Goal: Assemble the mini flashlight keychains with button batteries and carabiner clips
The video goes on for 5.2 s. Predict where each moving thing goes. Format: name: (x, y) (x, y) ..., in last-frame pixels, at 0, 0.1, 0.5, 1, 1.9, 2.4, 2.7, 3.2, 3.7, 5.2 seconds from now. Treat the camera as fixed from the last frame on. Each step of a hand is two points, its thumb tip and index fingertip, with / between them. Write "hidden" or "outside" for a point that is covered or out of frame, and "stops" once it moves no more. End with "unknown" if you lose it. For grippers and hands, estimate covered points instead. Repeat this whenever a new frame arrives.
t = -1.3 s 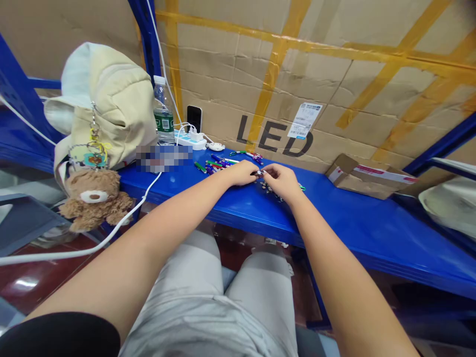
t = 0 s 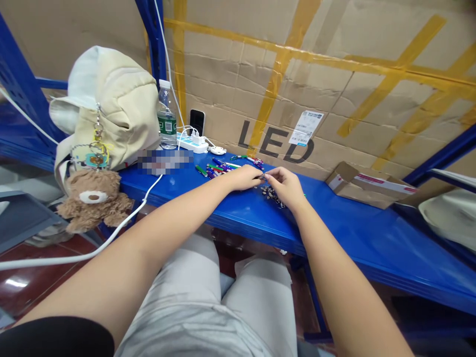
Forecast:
light metallic mini flashlight: hidden hidden hidden hidden (256, 170) (257, 170) (261, 167) (262, 173) (266, 171) (271, 174)
small flashlight end cap with clip: hidden hidden hidden hidden hidden (287, 184) (266, 177) (265, 177) (269, 175) hidden
left hand: (264, 181)/(260, 184) (266, 180)/(263, 183) (261, 174)/(262, 174) (265, 178)/(255, 183) (265, 174)/(257, 179) (264, 175)/(255, 180) (267, 172)/(260, 179) (265, 175)/(257, 183) (268, 173)/(259, 179) (272, 175)/(266, 180)
right hand: (266, 176)/(266, 176) (267, 174)/(268, 176) (269, 170)/(270, 177) (271, 177)/(265, 172) (287, 174)/(286, 171) (287, 183)/(287, 187) (266, 179)/(266, 181) (267, 178)/(264, 180) (268, 175)/(269, 184) (270, 178)/(273, 183)

